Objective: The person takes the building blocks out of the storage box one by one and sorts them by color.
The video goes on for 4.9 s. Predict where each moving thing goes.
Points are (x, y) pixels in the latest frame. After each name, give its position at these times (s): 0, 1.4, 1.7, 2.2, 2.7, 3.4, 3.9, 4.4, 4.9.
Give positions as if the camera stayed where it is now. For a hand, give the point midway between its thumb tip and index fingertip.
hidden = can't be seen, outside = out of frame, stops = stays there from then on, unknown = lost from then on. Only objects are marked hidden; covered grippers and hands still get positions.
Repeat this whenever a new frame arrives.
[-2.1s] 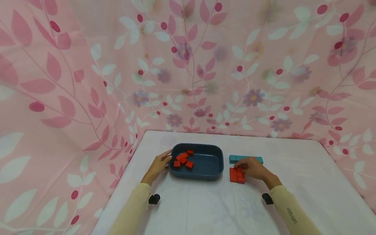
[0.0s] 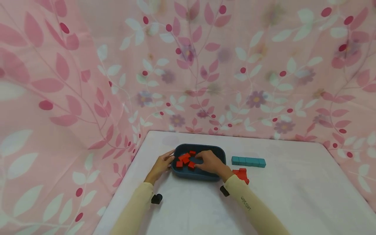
red cube block: (192, 165) (215, 156) (232, 156) (251, 170) (250, 174) stops
right hand: (194, 163) (212, 158) (230, 157) (249, 172) (249, 176) (242, 176) (242, 177) (224, 160) (189, 157)

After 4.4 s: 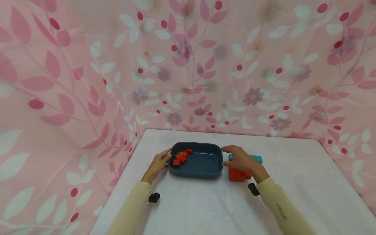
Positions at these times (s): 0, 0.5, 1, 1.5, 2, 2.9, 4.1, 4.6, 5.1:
red cube block: (183, 159) (183, 159) (183, 159) (183, 159) (184, 158) (216, 151) (255, 171) stops
right hand: (220, 158) (186, 155) (179, 160) (178, 161) (180, 161) (212, 153) (252, 173) stops

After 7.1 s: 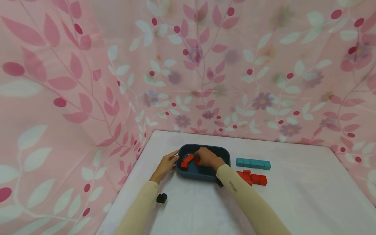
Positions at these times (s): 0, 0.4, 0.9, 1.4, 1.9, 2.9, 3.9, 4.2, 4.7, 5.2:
small red block: (197, 160) (198, 161) (205, 157) (231, 155) (261, 166) (270, 180) stops
right hand: (195, 162) (195, 163) (203, 158) (229, 157) (258, 169) (268, 183) (254, 165) (231, 155) (198, 156) (189, 166)

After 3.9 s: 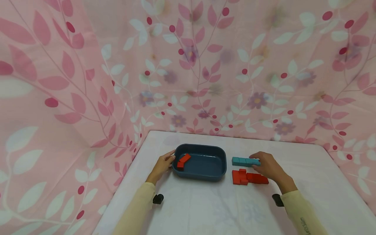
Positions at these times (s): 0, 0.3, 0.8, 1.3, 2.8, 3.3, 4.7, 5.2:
long red block: (184, 159) (184, 159) (184, 159) (185, 157) (191, 160) (192, 159) (236, 185) (238, 192)
right hand: (250, 164) (226, 154) (194, 156) (185, 166) (188, 161) (189, 160) (233, 187) (235, 194)

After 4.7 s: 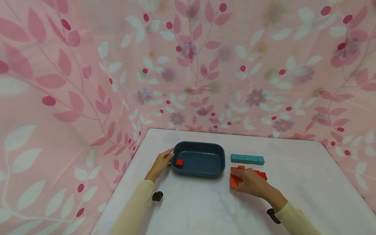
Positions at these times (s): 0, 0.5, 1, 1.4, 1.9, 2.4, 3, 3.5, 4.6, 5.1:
long red block: (234, 181) (237, 189) (237, 192) stops
red cube block: (179, 163) (179, 163) (179, 163) (179, 163) (179, 163) (179, 163) (179, 163) (179, 163) (182, 158) (197, 155)
right hand: (231, 184) (233, 191) (233, 194) (233, 194) (234, 195) (221, 176) (184, 160) (177, 163) (180, 159) (196, 156)

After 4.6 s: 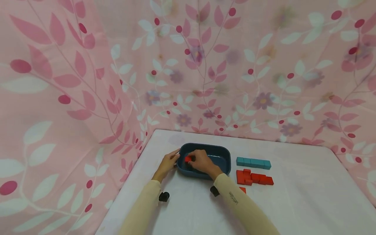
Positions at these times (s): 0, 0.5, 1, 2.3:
red cube block: (188, 159) (203, 157) (226, 161) (250, 189)
right hand: (186, 160) (201, 157) (224, 162) (249, 191)

